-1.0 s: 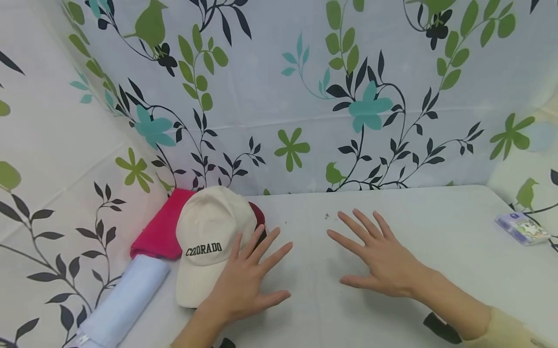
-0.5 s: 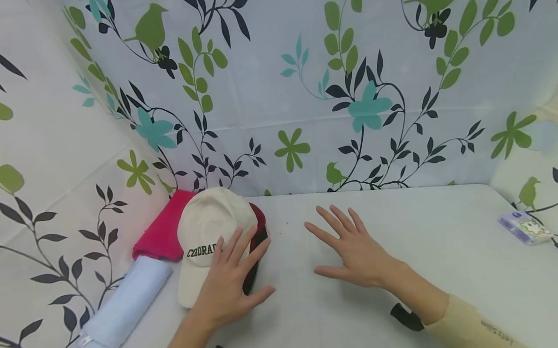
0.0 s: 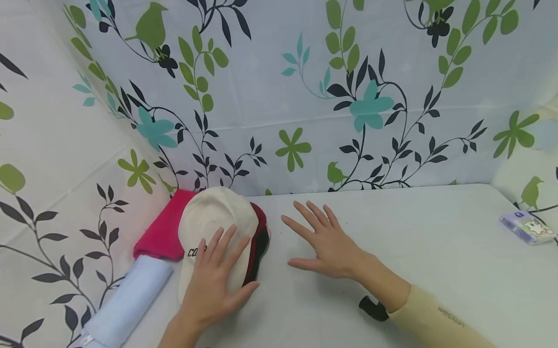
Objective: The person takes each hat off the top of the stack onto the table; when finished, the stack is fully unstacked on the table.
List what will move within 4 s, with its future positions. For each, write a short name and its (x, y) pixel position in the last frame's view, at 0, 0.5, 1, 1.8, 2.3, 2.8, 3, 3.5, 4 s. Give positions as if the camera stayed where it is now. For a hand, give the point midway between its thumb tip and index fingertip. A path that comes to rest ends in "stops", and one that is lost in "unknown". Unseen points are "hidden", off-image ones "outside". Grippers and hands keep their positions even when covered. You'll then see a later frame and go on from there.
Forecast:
left hand: (251, 257) (221, 251) (195, 251) (184, 257) (186, 260) (185, 266) (186, 266) (184, 265) (182, 260)

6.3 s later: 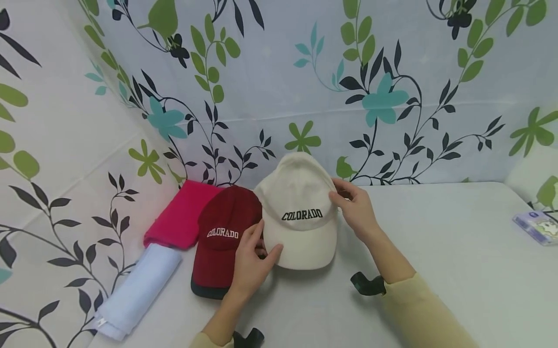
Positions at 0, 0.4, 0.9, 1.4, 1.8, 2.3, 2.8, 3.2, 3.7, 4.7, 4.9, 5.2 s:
cream Colorado baseball cap: (300, 210) (309, 210) (313, 209) (312, 213) stops
left hand: (267, 233) (276, 230) (283, 231) (286, 239) (286, 240) (287, 242) (284, 241) (278, 237) (265, 238) (222, 243) (214, 243) (210, 242)
right hand: (325, 187) (333, 187) (337, 186) (333, 191) (333, 195) (333, 196) (334, 192) (321, 197) (301, 224) unknown

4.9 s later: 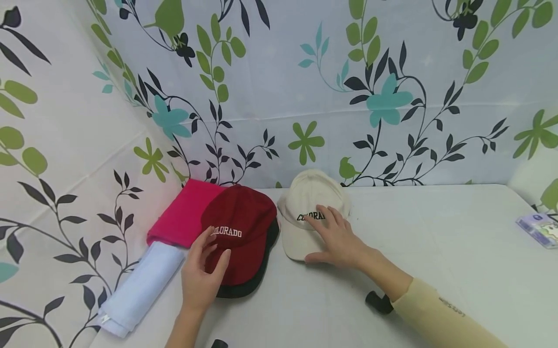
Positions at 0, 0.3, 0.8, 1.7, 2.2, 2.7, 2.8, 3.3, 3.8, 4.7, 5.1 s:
dark red Colorado baseball cap: (234, 233) (234, 233) (234, 233) (234, 233) (234, 234) (232, 232) (232, 231) (232, 228) (238, 223) (246, 211) (255, 202)
left hand: (218, 241) (214, 241) (209, 242) (202, 247) (201, 249) (200, 248) (199, 248) (200, 246) (206, 244) (214, 232) (223, 222)
right hand: (300, 236) (295, 226) (277, 217) (253, 213) (250, 215) (250, 214) (251, 214) (252, 209) (258, 202) (266, 189) (276, 180)

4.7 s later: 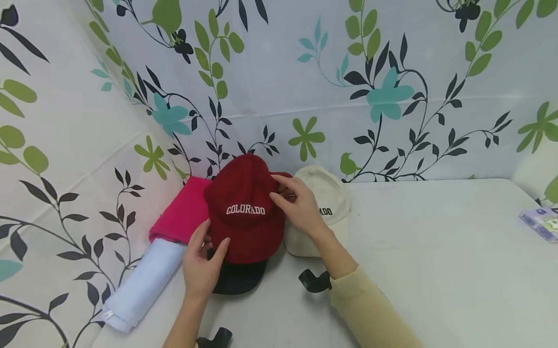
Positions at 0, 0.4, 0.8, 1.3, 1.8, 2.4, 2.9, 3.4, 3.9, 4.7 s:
dark red Colorado baseball cap: (246, 208) (254, 199) (263, 197) (276, 191) (304, 189) (339, 189) (364, 187) (388, 188) (392, 206) (391, 210)
left hand: (215, 229) (223, 219) (232, 215) (244, 209) (272, 207) (307, 207) (332, 205) (356, 206) (365, 220) (365, 227)
right hand: (266, 186) (276, 177) (286, 175) (297, 169) (325, 167) (360, 167) (390, 166) (414, 167) (413, 182) (408, 189)

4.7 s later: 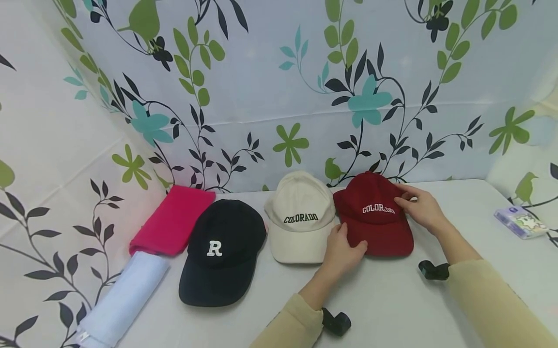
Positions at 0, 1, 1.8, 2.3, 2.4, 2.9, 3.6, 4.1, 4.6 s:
left hand: (349, 231) (344, 228) (316, 226) (295, 231) (291, 232) (268, 234) (221, 233) (212, 237) (204, 241)
right hand: (390, 191) (380, 190) (360, 221) (359, 224) (359, 224) (358, 222) (356, 220) (353, 212) (341, 207)

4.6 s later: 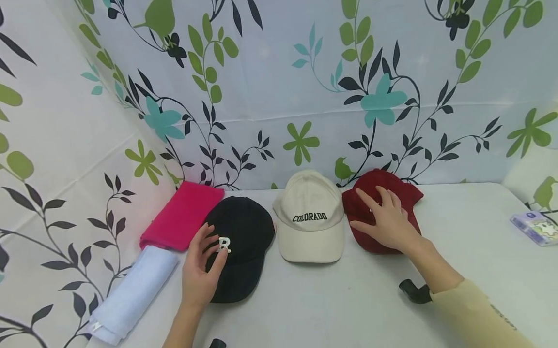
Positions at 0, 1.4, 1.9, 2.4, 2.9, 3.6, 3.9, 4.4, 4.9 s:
left hand: (215, 238) (194, 246) (193, 249) (193, 251) (192, 253) (192, 257) (193, 258) stops
right hand: (352, 207) (285, 204) (270, 207) (255, 210) (249, 213) (241, 214) (239, 214) stops

